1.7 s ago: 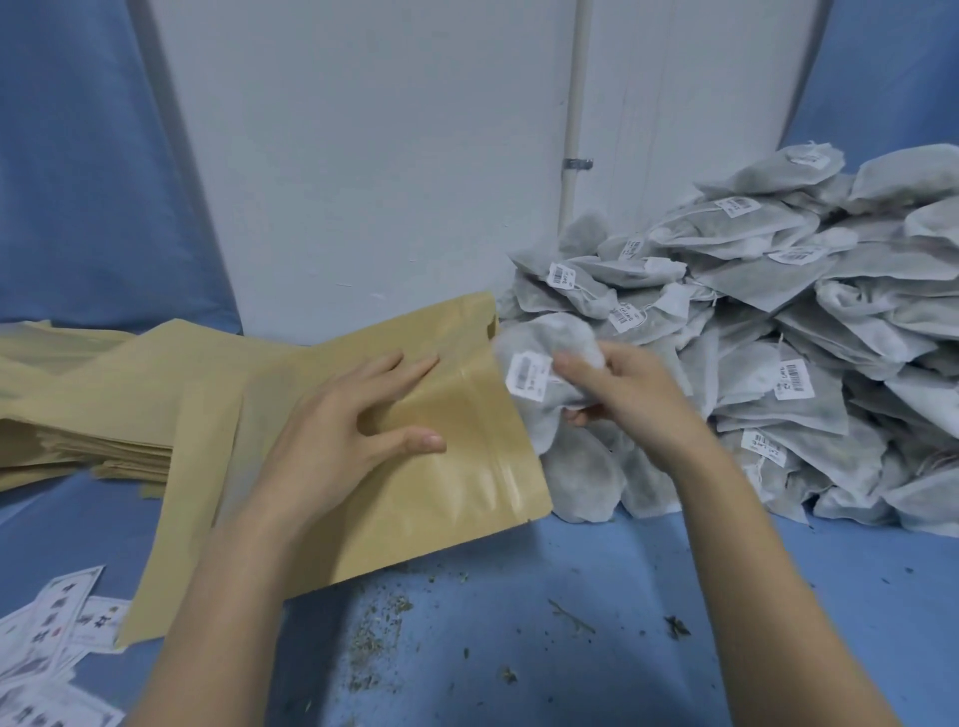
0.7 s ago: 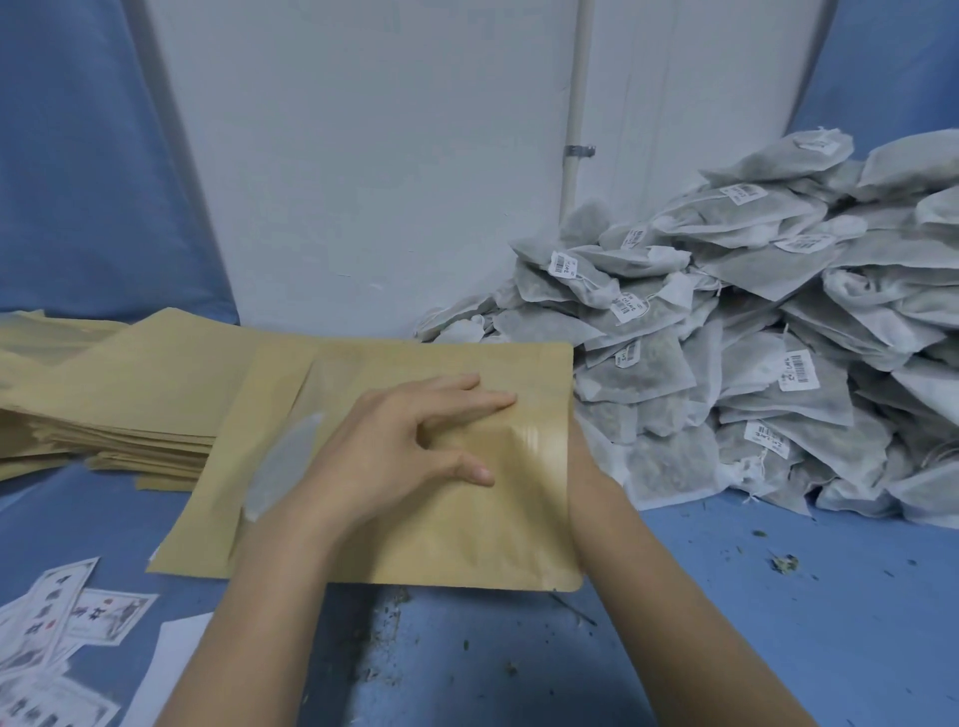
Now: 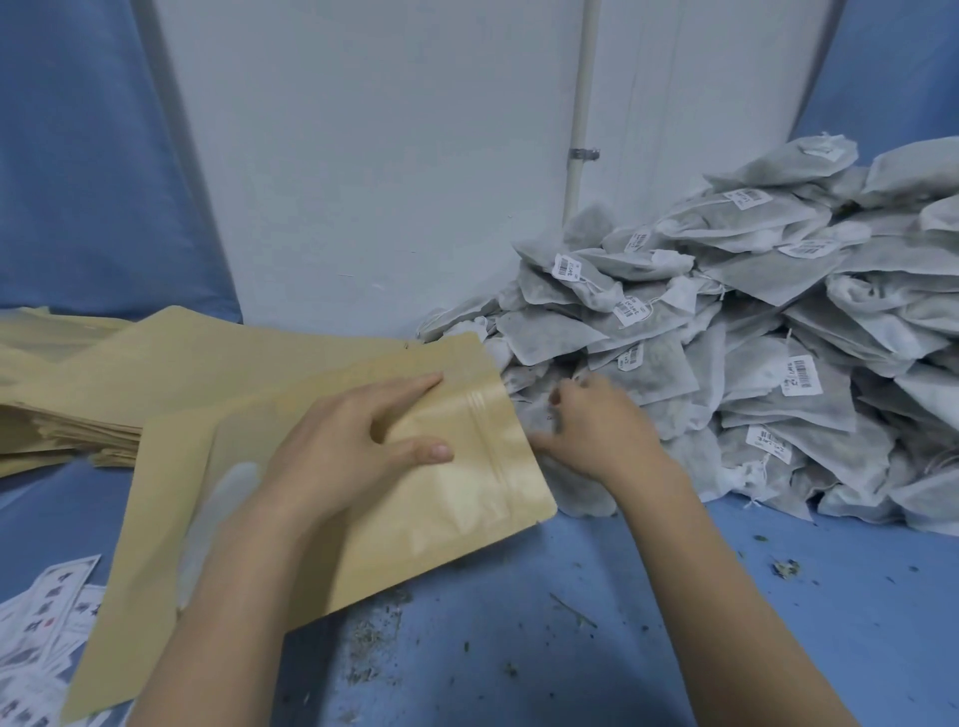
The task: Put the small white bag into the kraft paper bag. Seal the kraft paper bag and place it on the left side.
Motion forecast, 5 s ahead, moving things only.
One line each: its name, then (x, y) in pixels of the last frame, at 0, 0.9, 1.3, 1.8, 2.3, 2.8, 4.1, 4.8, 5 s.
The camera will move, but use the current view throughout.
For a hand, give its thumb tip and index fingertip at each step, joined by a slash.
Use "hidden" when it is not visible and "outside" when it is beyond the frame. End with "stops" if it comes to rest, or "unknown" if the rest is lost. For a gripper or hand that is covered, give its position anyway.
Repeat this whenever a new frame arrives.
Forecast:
kraft paper pouch with window: (322, 502) (377, 480) (367, 511) (347, 506) (375, 492) (454, 534) outside outside outside
small white sachet: (644, 369) (644, 369) (644, 369) (628, 380) hidden hidden hidden hidden hidden
left hand: (456, 451)/(453, 368) (496, 470)/(509, 376) (515, 479)/(527, 391) (493, 449)/(483, 363) (503, 459)/(504, 364) (605, 516)/(622, 426) outside outside outside

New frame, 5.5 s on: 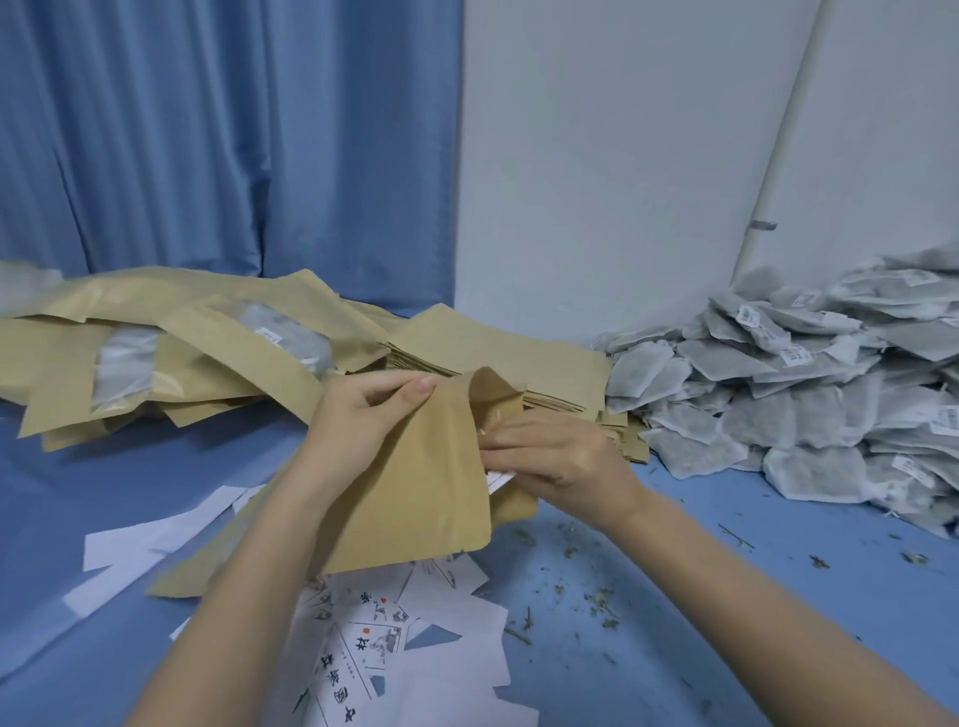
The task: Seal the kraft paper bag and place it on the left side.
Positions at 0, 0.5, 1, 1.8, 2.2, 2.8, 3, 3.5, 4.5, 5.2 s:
kraft paper pouch with window: (382, 487) (554, 373) (635, 348) (741, 449) (732, 449) (719, 466) (718, 477) (734, 464) (743, 456) (727, 461)
left hand: (434, 378)/(448, 377) (599, 246)/(609, 236) (620, 172)/(629, 210) (690, 257)/(705, 277) (655, 261)/(663, 270) (656, 258)/(653, 279) (643, 257)/(623, 289) (679, 279)/(666, 273) (683, 265)/(677, 281) (642, 264)/(645, 291)
right hand: (491, 445)/(479, 450) (585, 337)/(573, 332) (737, 94)/(744, 210) (722, 292)/(713, 248) (658, 255)/(691, 267) (649, 278)/(703, 277) (667, 291)/(722, 283) (736, 286)/(826, 272) (689, 253)/(799, 272) (756, 203)/(821, 290)

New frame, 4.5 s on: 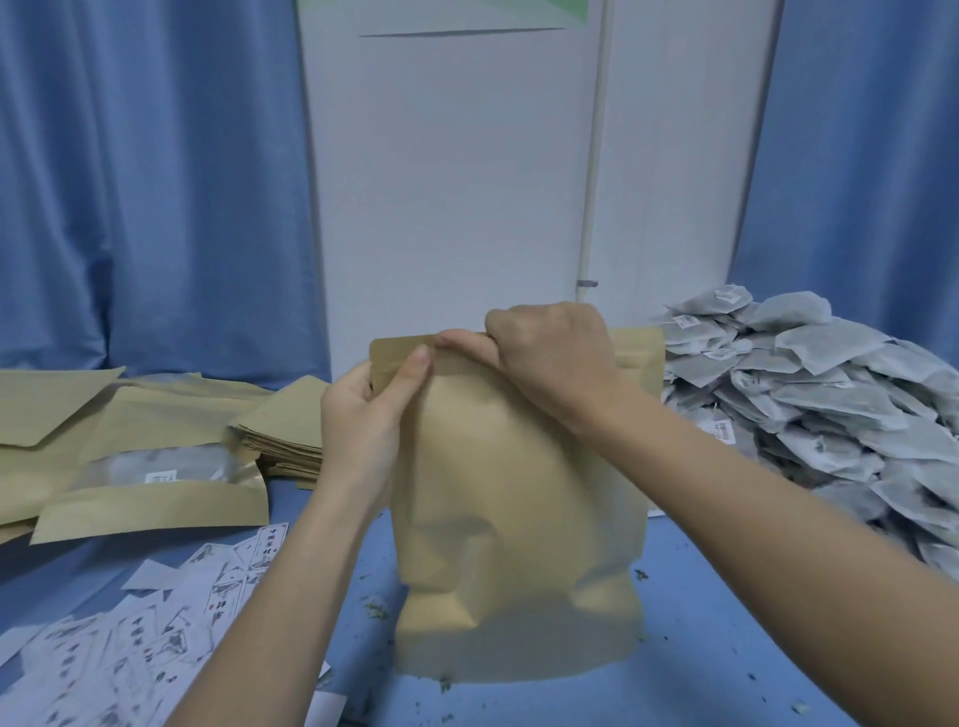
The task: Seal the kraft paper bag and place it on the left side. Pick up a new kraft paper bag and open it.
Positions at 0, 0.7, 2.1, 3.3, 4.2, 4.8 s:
kraft paper pouch with window: (517, 502) (509, 507) (473, 465) (146, 365) stops
kraft paper pouch with window: (285, 412) (285, 412) (285, 412) (332, 418) (283, 439) (345, 550)
left hand: (431, 352)/(438, 362) (411, 349)/(416, 372) (398, 439)/(419, 457) (353, 444)/(359, 465) (246, 505)/(306, 428) (419, 393)/(403, 420)
right hand: (449, 337)/(521, 349) (494, 295)/(551, 358) (541, 440)/(525, 441) (390, 497)/(380, 469) (451, 348)/(438, 363) (408, 431)/(411, 437)

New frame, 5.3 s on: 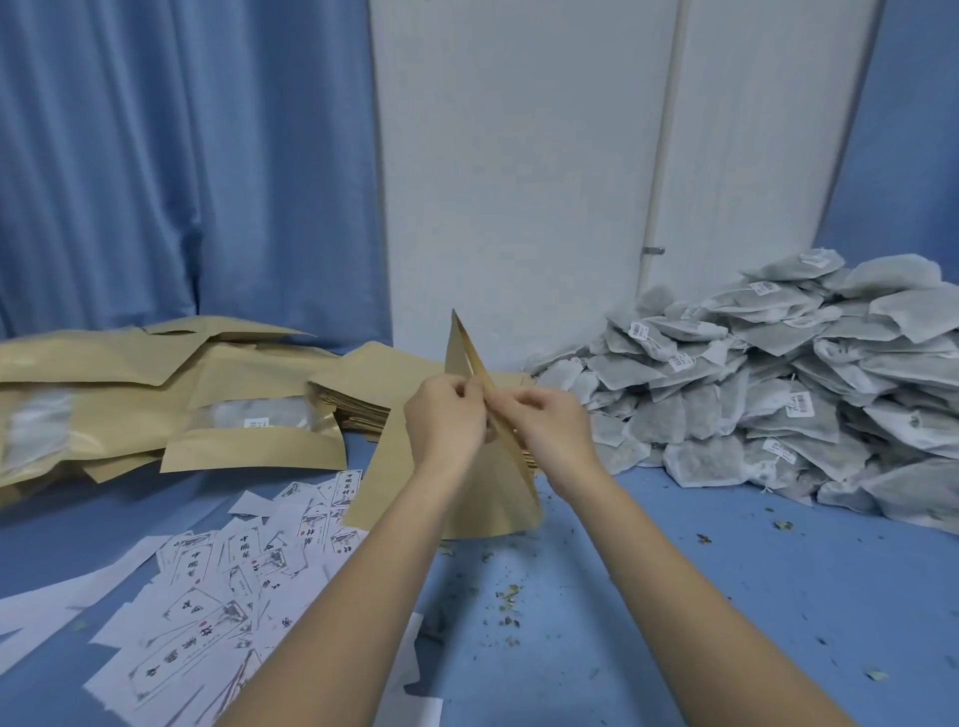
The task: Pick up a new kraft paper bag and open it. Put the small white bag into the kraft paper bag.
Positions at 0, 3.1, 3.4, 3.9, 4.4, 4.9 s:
kraft paper pouch with window: (457, 465) (545, 416) (525, 425) (516, 416) (548, 409) (532, 418)
small white sachet: hidden (667, 412) (667, 412) (657, 408) (643, 399) hidden
left hand: (470, 375)/(486, 405) (576, 422)/(589, 366) (580, 429)/(576, 378) (569, 426)/(565, 374) (589, 425)/(592, 369) (582, 429)/(582, 376)
right hand: (486, 393)/(482, 403) (613, 414)/(611, 428) (654, 426)/(661, 417) (668, 417)/(669, 394) (623, 418)/(621, 402) (678, 406)/(689, 395)

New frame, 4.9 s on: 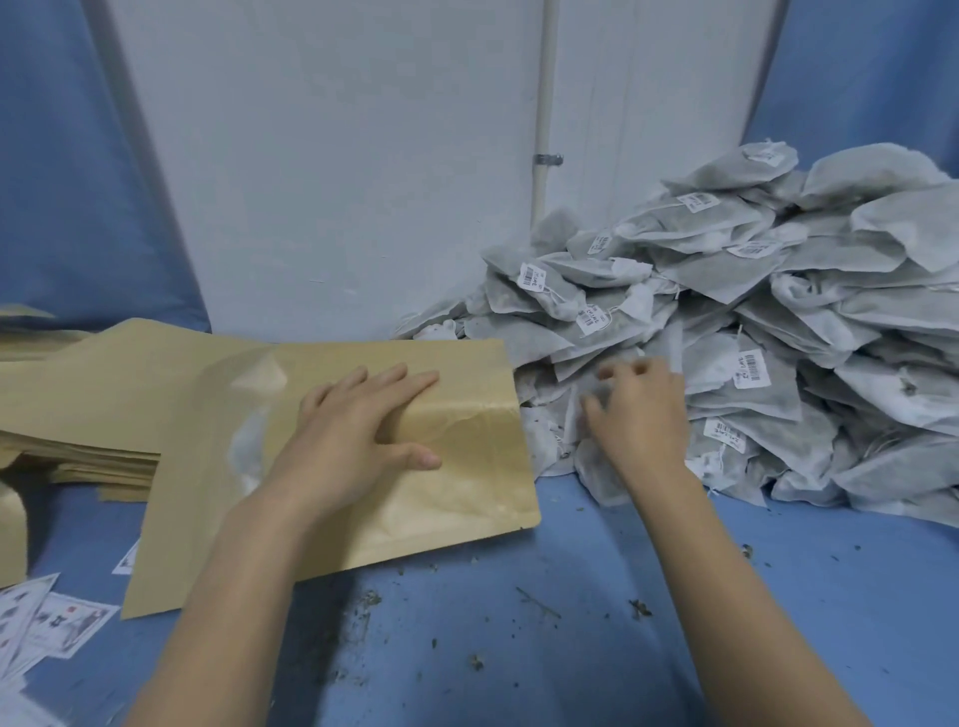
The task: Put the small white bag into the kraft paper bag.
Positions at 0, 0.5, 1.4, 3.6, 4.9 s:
kraft paper pouch with window: (337, 465) (333, 463) (348, 468) (384, 492) (313, 479)
small white sachet: (614, 382) (598, 403) hidden hidden hidden
small white sachet: (667, 345) (663, 352) (657, 364) hidden hidden
left hand: (444, 455)/(441, 361) (439, 457)/(436, 360) (455, 467)/(456, 367) (482, 443)/(497, 403) (408, 401)/(419, 372)
right hand: (591, 387)/(605, 366) (637, 396)/(615, 368) (619, 391)/(671, 365) (521, 436)/(492, 476) (458, 453)/(468, 469)

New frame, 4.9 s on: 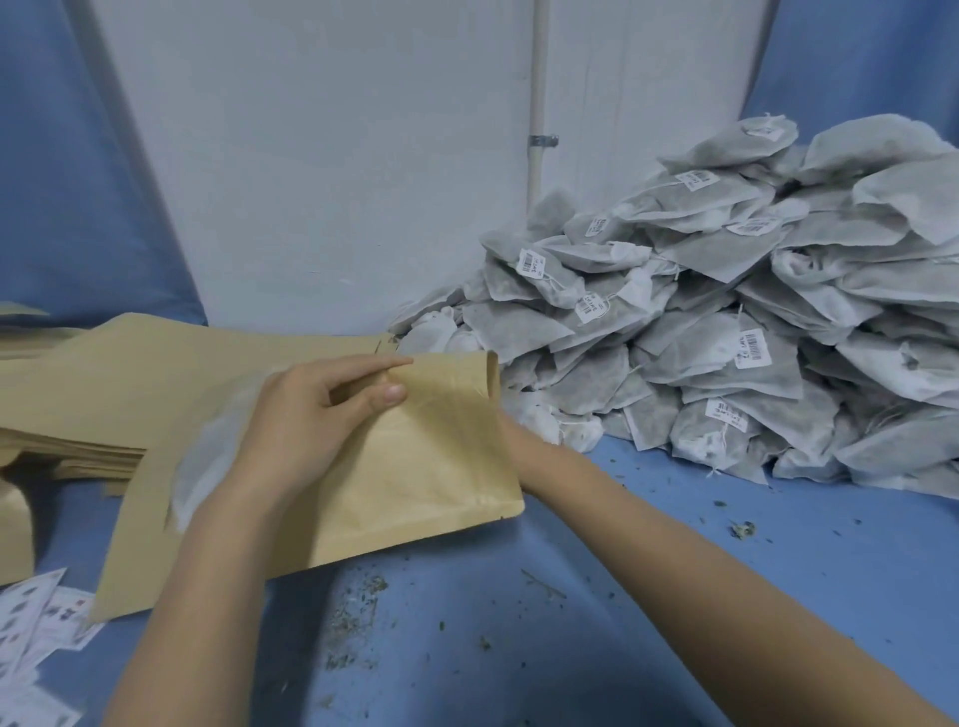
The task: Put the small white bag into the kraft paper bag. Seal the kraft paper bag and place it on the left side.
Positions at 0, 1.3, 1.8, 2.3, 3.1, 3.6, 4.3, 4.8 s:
kraft paper pouch with window: (315, 468) (347, 527) outside outside outside outside hidden outside
white printed label card: hidden hidden hidden hidden outside (96, 620) hidden hidden
left hand: (408, 388)/(418, 358) (408, 439)/(426, 382) outside outside outside outside outside unknown
right hand: (460, 439)/(470, 454) (523, 427)/(566, 475) unknown

